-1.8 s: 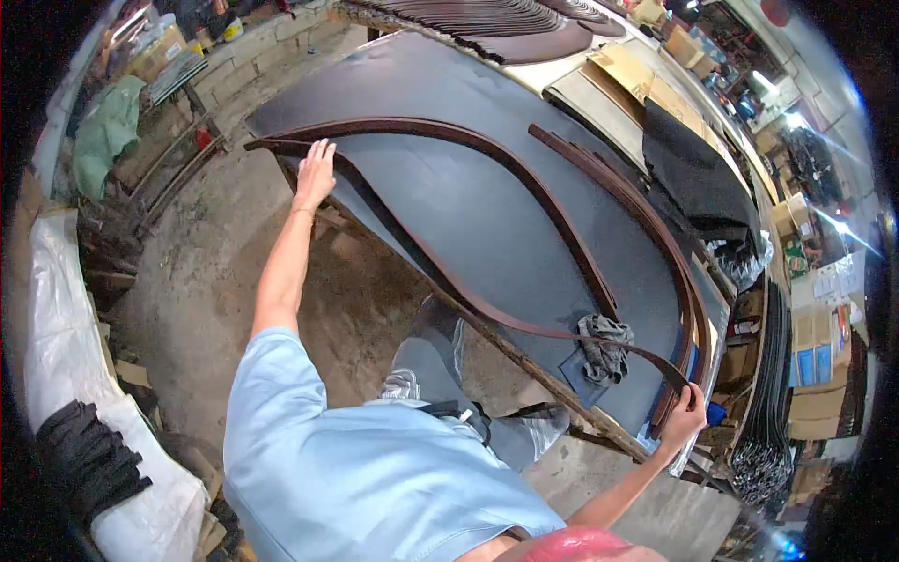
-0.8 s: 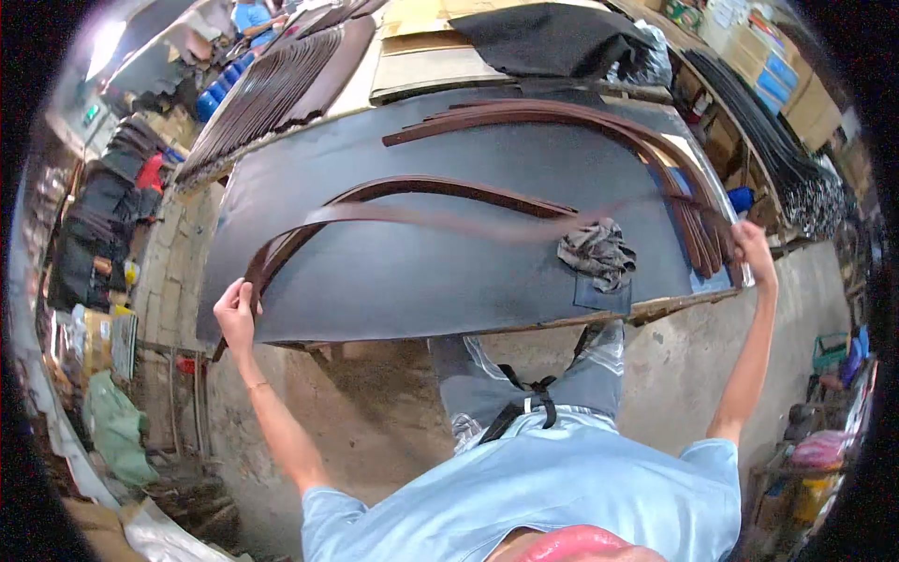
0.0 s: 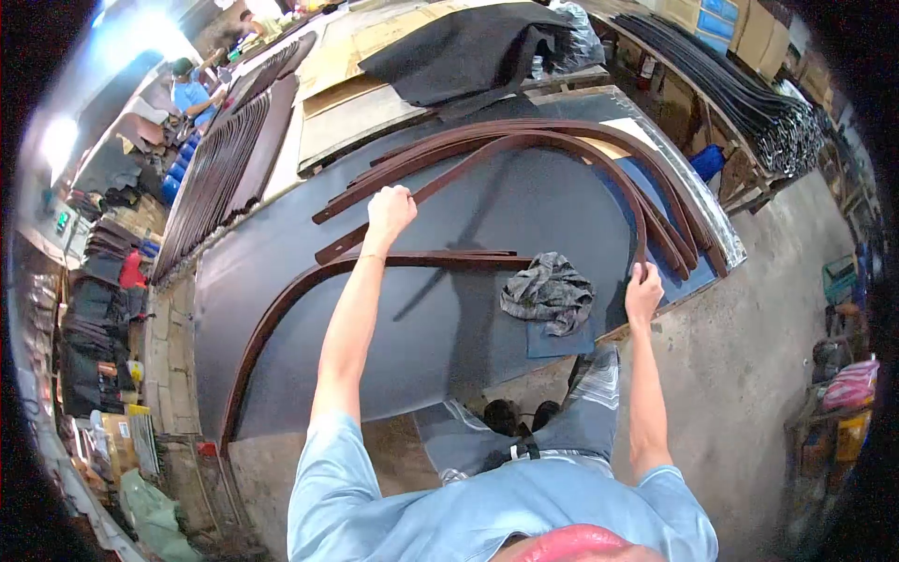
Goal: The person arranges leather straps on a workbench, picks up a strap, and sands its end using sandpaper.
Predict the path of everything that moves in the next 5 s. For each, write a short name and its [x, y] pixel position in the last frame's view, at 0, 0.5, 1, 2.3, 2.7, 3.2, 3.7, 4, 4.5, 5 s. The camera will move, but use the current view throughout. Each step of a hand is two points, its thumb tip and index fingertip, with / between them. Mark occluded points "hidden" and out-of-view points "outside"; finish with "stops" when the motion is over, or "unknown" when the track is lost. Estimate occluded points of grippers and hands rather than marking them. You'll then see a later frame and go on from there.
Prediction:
long brown leather strap: [520, 139] [555, 138] [537, 140] [505, 155] stops
long brown leather strap: [317, 277] [317, 277] [317, 277] [326, 267] [370, 311] [352, 357] [357, 362] [358, 365] stops
red sandpaper square with dark blue back: [559, 339] [559, 339] [559, 339] [559, 339] [555, 343] [590, 310] [615, 342] [589, 326] [585, 341] [597, 333]
crumpled grey rag: [548, 292] [548, 292] [548, 292] [607, 290] stops
left hand: [408, 198]/[404, 202] [401, 191]/[392, 179] [496, 261]/[496, 242] [527, 281]/[523, 271] [524, 312]/[524, 311] [483, 336]/[498, 339] [531, 342]/[526, 340] [554, 336]/[539, 338] [560, 342]/[549, 337] [544, 346]/[542, 333]
right hand: [642, 263]/[647, 263] [645, 266]/[651, 260] [648, 265]/[656, 257] [589, 313]/[603, 305] [569, 355]/[560, 334] [609, 330]/[605, 319] [625, 353]/[620, 327] [589, 346]/[593, 315] [589, 370]/[594, 326] [590, 352]/[593, 326]

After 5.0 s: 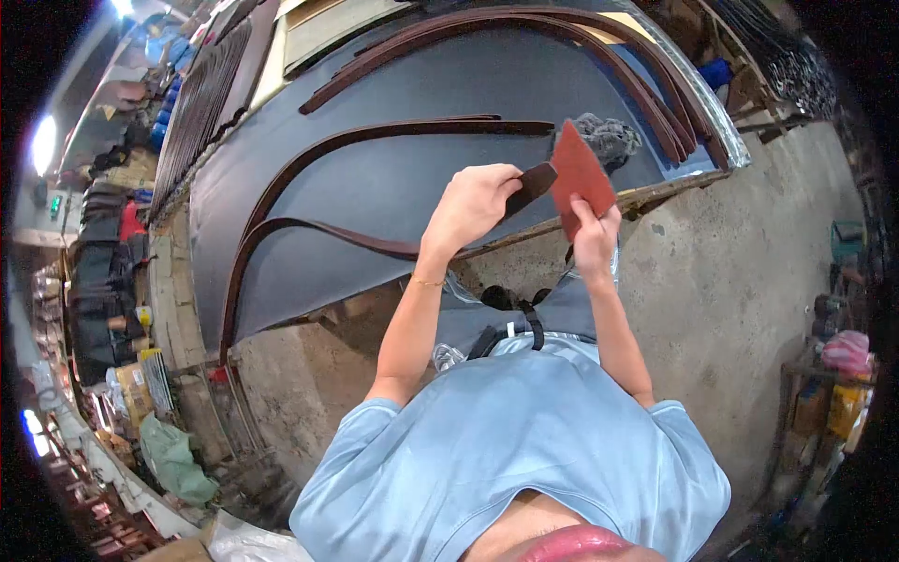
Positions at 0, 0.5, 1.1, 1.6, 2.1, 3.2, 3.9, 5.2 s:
long brown leather strap: [351, 237] [350, 236] [345, 247] [359, 217] [401, 204] [347, 298] [353, 304] [359, 321]
red sandpaper square with dark blue back: [580, 178] [614, 203] [606, 211] [612, 212] [620, 210] [534, 177] [559, 164] [544, 222]
left hand: [520, 182]/[519, 172] [532, 183]/[514, 169] [554, 203]/[554, 202] [581, 253]/[574, 252] [536, 195]/[536, 187] [497, 206]/[491, 209] [499, 192]/[496, 183] [533, 236]/[538, 220]
right hand: [573, 196]/[576, 171] [612, 210]/[624, 196] [606, 216]/[616, 201] [611, 220]/[618, 205] [617, 217]/[626, 201] [543, 212]/[504, 178] [566, 172]/[564, 141] [546, 254]/[544, 209]

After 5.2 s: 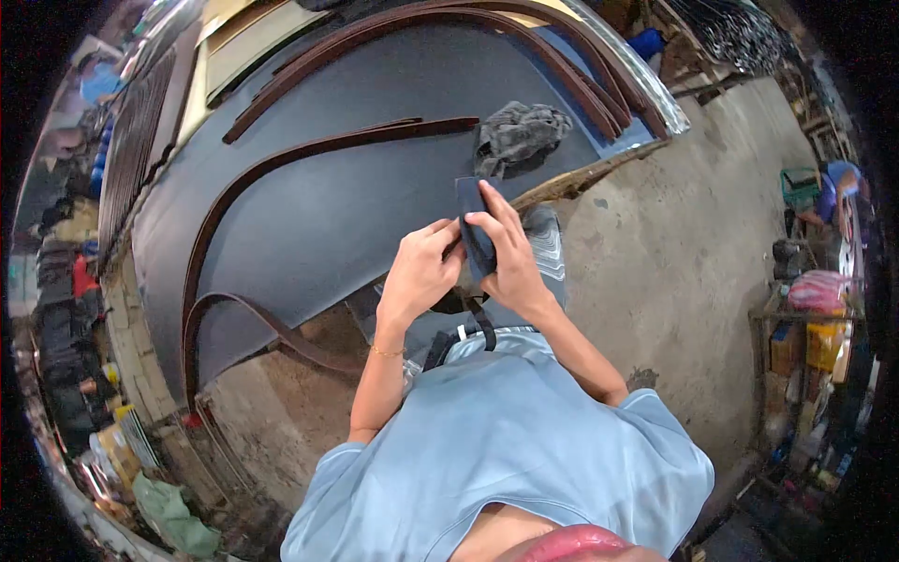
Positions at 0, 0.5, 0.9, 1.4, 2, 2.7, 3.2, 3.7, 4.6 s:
long brown leather strap: [428, 15] [428, 15] [453, 14] [452, 10] [467, 9] [472, 9] [470, 6] [465, 5] [441, 8]
long brown leather strap: [309, 351] [301, 348] [302, 332] stops
red sandpaper square with dark blue back: [475, 225] [461, 207] [454, 156] [465, 164] stops
left hand: [463, 244]/[467, 226] [442, 203]/[445, 219] [434, 156]/[420, 152] [444, 163]/[430, 155] stops
right hand: [481, 258]/[470, 215] [491, 249]/[473, 208] [603, 143]/[612, 137] [604, 143]/[604, 139] [596, 143]/[596, 140] [596, 141]/[593, 138] [597, 141]/[595, 138] [598, 141]/[596, 134] [600, 126]/[607, 132]

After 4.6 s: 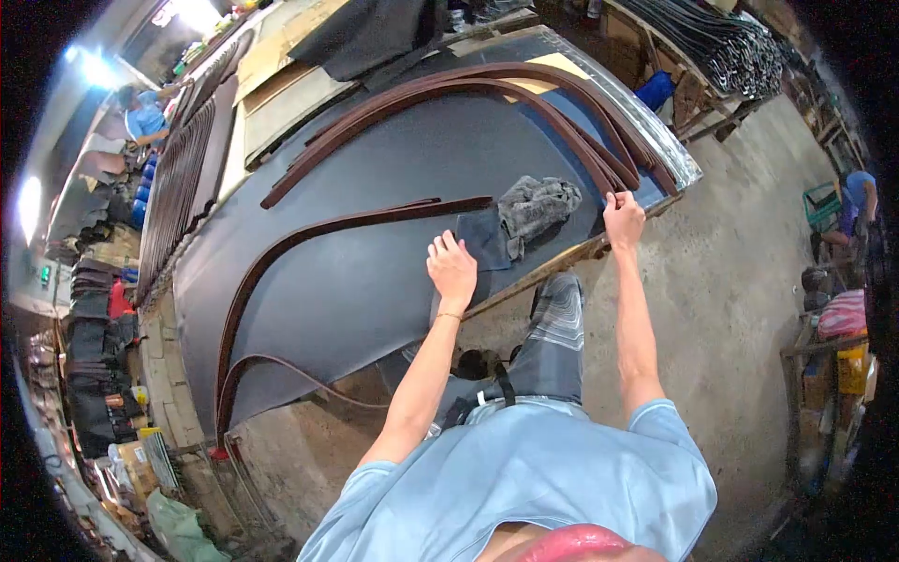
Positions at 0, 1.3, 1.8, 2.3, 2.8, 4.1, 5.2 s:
long brown leather strap: [449, 87] [367, 165] stops
long brown leather strap: [330, 389] [335, 407] [339, 407] [333, 404] [334, 403] [337, 406] [344, 408]
red sandpaper square with dark blue back: [482, 240] [479, 292] [450, 279] [482, 244] [512, 300] [456, 267] [467, 284]
left hand: [461, 242]/[447, 233] [442, 281]/[449, 281] [424, 298]/[420, 304] [424, 300]/[416, 285] [435, 309]/[398, 288] [426, 297]/[424, 286] [422, 304]/[420, 289]
right hand: [610, 192]/[617, 198] [486, 299]/[460, 257] [470, 292]/[430, 270] [502, 261]/[468, 233] [517, 319]/[509, 287] [468, 288]/[430, 260] [468, 311]/[440, 280]

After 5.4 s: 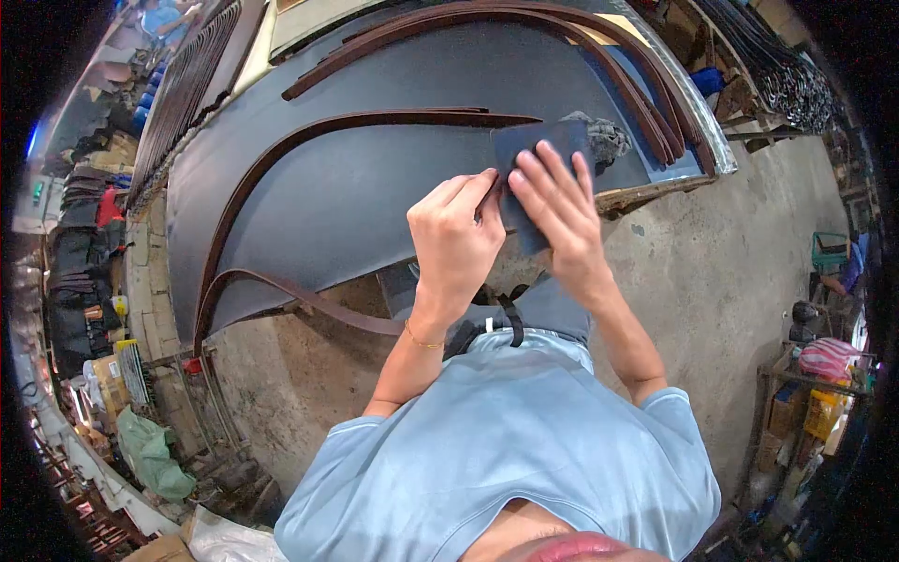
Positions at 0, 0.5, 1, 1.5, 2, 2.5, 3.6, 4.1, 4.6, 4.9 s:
long brown leather strap: [344, 313] [348, 314] [346, 310] [338, 313] [348, 317] [353, 322] [353, 330] stops
red sandpaper square with dark blue back: [542, 180] [550, 152] [551, 172] [556, 159] [586, 188] [529, 179] [526, 227] [554, 186] [539, 186] [548, 214]
left hand: [489, 189]/[494, 171] [488, 185]/[496, 166] [487, 190]/[493, 172] [478, 192]/[480, 179] [492, 193]/[501, 182] [507, 202]/[507, 189] [509, 211]/[516, 190] [517, 213]/[518, 199] [524, 222]/[523, 205] [515, 208]/[517, 195]
right hand: [541, 207]/[520, 161] [542, 192]/[521, 143] [544, 214]/[531, 157] [559, 198]/[531, 149] [578, 210]/[593, 157] [540, 231]/[527, 164] [542, 255]/[527, 190] [560, 229]/[556, 174] [554, 231]/[531, 185] [565, 213]/[563, 183]

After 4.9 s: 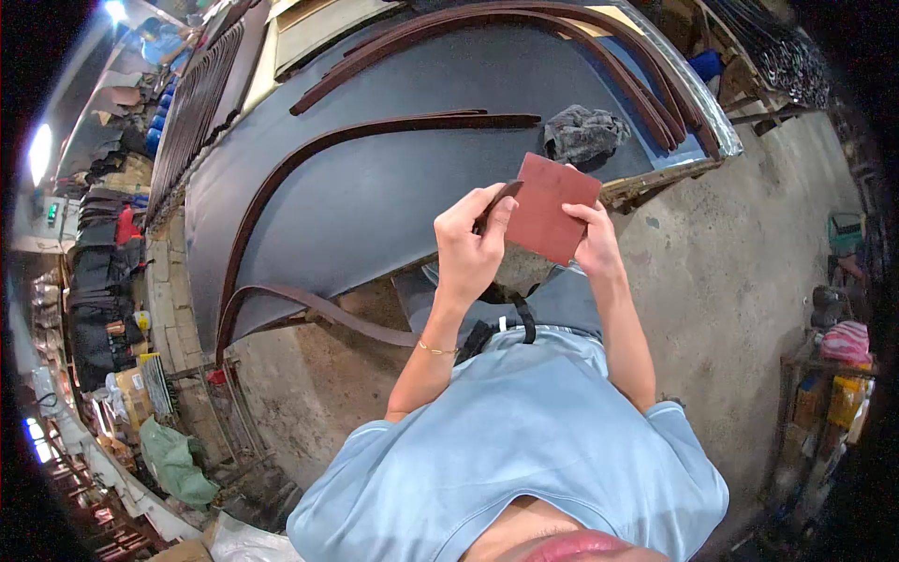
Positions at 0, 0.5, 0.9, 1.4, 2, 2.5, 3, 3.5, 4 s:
long brown leather strap: [358, 325] [379, 302] [492, 188] [413, 280] [362, 303] [373, 297] [510, 260] [348, 282] [372, 226]
red sandpaper square with dark blue back: [551, 208] [547, 203] [525, 203] [549, 171] hidden hidden [548, 140] stops
left hand: [507, 200]/[509, 187] [506, 186]/[504, 179] [497, 170]/[498, 177] [526, 155]/[522, 154] [470, 152]/[458, 146] [496, 150]/[476, 138] [448, 301]/[434, 278] [180, 310]/[169, 294] [334, 198]/[316, 186]
right hand: [564, 205]/[561, 175] [544, 207]/[550, 162] [520, 209]/[521, 160] [542, 180]/[538, 142] [537, 177]/[537, 151] [583, 129]/[557, 98] [828, 100]/[813, 81] [766, 188]/[758, 190] [610, 224]/[602, 225]

